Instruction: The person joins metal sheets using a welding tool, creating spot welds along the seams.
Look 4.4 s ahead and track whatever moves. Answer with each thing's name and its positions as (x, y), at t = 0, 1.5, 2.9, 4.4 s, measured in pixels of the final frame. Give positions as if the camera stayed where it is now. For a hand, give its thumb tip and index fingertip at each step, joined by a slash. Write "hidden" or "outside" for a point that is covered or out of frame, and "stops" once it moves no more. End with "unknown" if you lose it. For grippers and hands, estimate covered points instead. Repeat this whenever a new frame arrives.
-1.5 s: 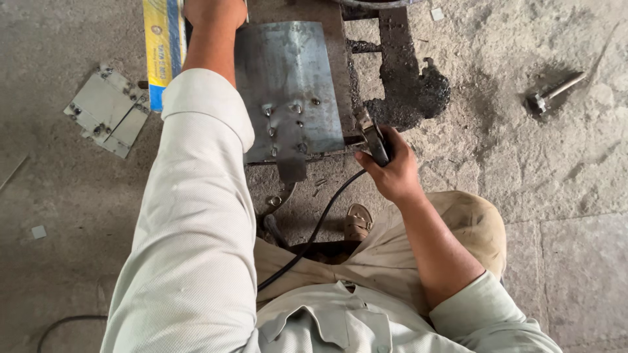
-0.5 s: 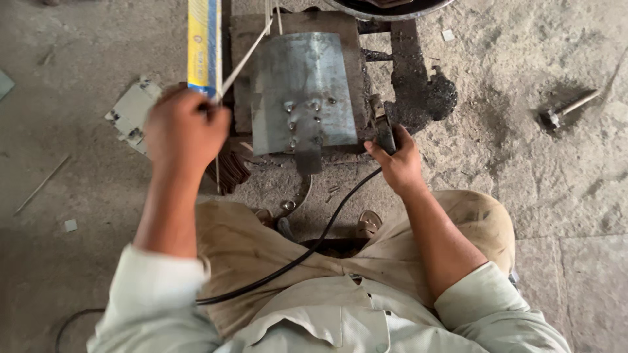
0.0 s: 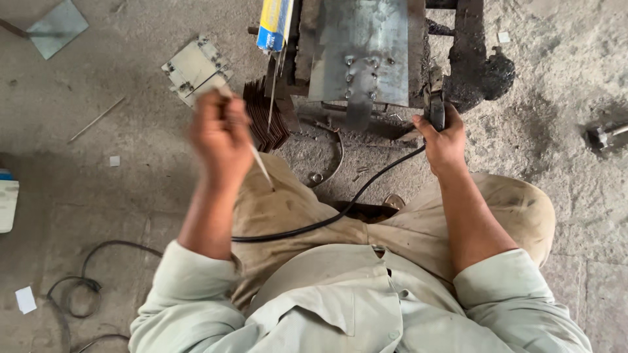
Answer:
black electrode holder with cable: (436, 102) (424, 118) (458, 157) (494, 145)
welding rod: (249, 143) (314, 122) (408, 94) (427, 84)
left hand: (232, 100)/(233, 98) (317, 124)/(320, 117) (338, 144)/(335, 141) (335, 150)/(331, 137)
right hand: (415, 119)/(426, 108) (410, 121)/(410, 125) (436, 168)/(471, 131) (459, 159)/(491, 130)

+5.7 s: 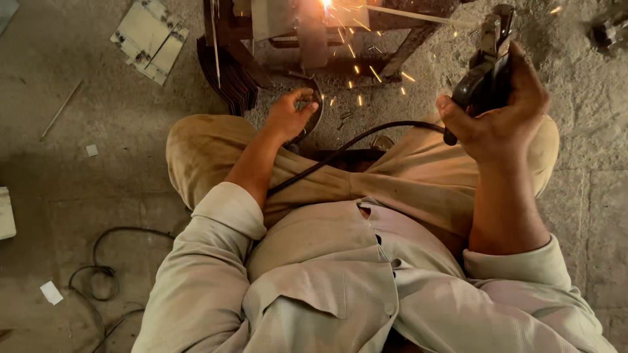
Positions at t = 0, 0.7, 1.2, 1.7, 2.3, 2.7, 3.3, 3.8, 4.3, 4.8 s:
black electrode holder with cable: (488, 74) (493, 73) (495, 68) (520, 59) (510, 41) (542, 2) outside outside outside outside
welding rod: (416, 16) (426, 16) (431, 10) hidden hidden hidden hidden hidden hidden hidden
curved metal sheet with welded tab: (310, 14) (310, 14) (310, 14) (310, 14) (280, 29) (281, 30) (298, 22) (295, 27) (303, 14) (290, 6)
left hand: (316, 105)/(311, 93) (316, 106)/(312, 92) (315, 101)/(311, 89) (292, 62)/(319, 70) (242, 57)/(264, 77) (232, 54)/(253, 69) (252, 72)/(253, 66) (251, 70)/(254, 65) (255, 68)/(254, 62) (254, 67)/(254, 60)
right hand: (446, 98)/(480, 64) (452, 95)/(483, 58) (461, 86)/(488, 63) (571, 39)/(518, 42) (525, 43)/(503, 33) (502, 38)/outside outside/(512, 5) outside/(523, 2) (506, 9)/outside outside

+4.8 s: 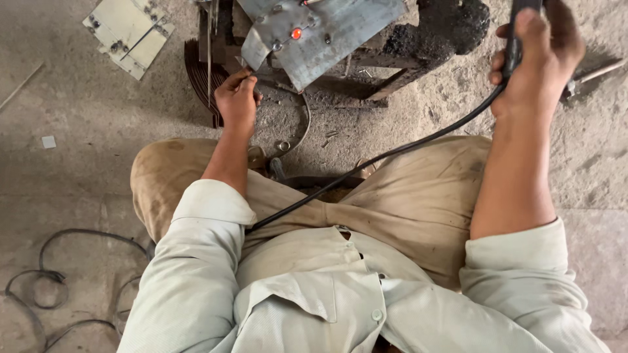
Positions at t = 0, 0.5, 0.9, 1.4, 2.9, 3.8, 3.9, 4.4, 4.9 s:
black electrode holder with cable: (519, 27) (523, 29) (488, 62) (513, 34) (522, 35) (526, 36) (525, 37) (527, 38) (550, 51)
curved metal sheet with welded tab: (316, 26) (317, 24) (319, 24) (318, 34) stops
left hand: (253, 78)/(253, 72) (255, 79)/(252, 68) (259, 83)/(256, 76) (259, 83)/(258, 70) (261, 82)/(263, 81) (259, 80)/(263, 75) (260, 79)/(259, 72) (260, 80)/(263, 75) (260, 76)/(259, 67)
right hand: (523, 12)/outside (535, 8)/outside (460, 95)/(520, 32) (487, 67)/(537, 0) (493, 62)/(535, 16) (499, 62)/(543, 21) (500, 63)/(541, 20) (501, 61)/(542, 21) (577, 48)/(552, 39)

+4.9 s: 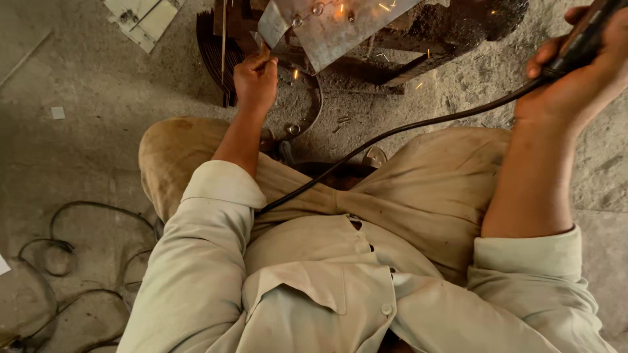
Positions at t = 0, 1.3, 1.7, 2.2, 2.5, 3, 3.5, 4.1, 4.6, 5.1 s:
black electrode holder with cable: (585, 39) (484, 219) (484, 219) (484, 219) (484, 219) (484, 219) (484, 219) hidden hidden hidden
curved metal sheet with welded tab: (338, 18) (403, 20) (546, 156) outside outside outside (507, 335) hidden hidden hidden
plain curved metal sheet: hidden hidden hidden hidden hidden hidden hidden hidden (235, 101) (242, 118)
left hand: (272, 60)/(272, 51) outside/(369, 9) (549, 71)/(515, 98) (547, 106)/(531, 132) (461, 103)/(448, 119) (428, 97)/(417, 104) (429, 106)/(414, 100) (246, 38)/(254, 42) (239, 118)/(234, 122) (257, 133)/(244, 131)
right hand: (616, 36)/(588, 27) (508, 173)/(513, 178) (599, 193)/(544, 175) outside outside outside (497, 274)/(488, 273) (557, 166)/(553, 160) (443, 175)/(437, 168) (441, 183)/(436, 177)

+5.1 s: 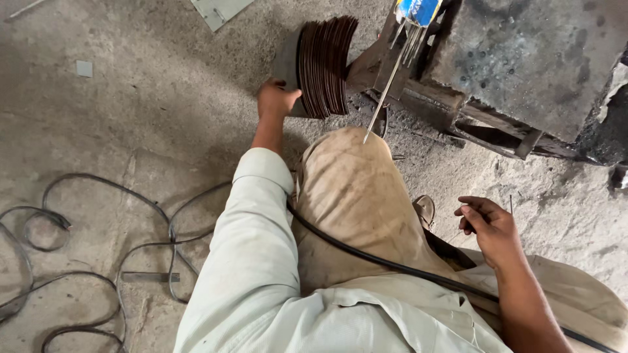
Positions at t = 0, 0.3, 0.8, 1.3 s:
plain curved metal sheet: (286, 69) (274, 57) outside (568, 72)
left hand: (296, 91)/(282, 83) (271, 77)/(265, 72) (250, 45)/(242, 50) (509, 104)/(550, 106)
right hand: (464, 210)/(460, 202) (463, 211)/(458, 203) (462, 207)/(458, 198) (450, 207)/(447, 196)

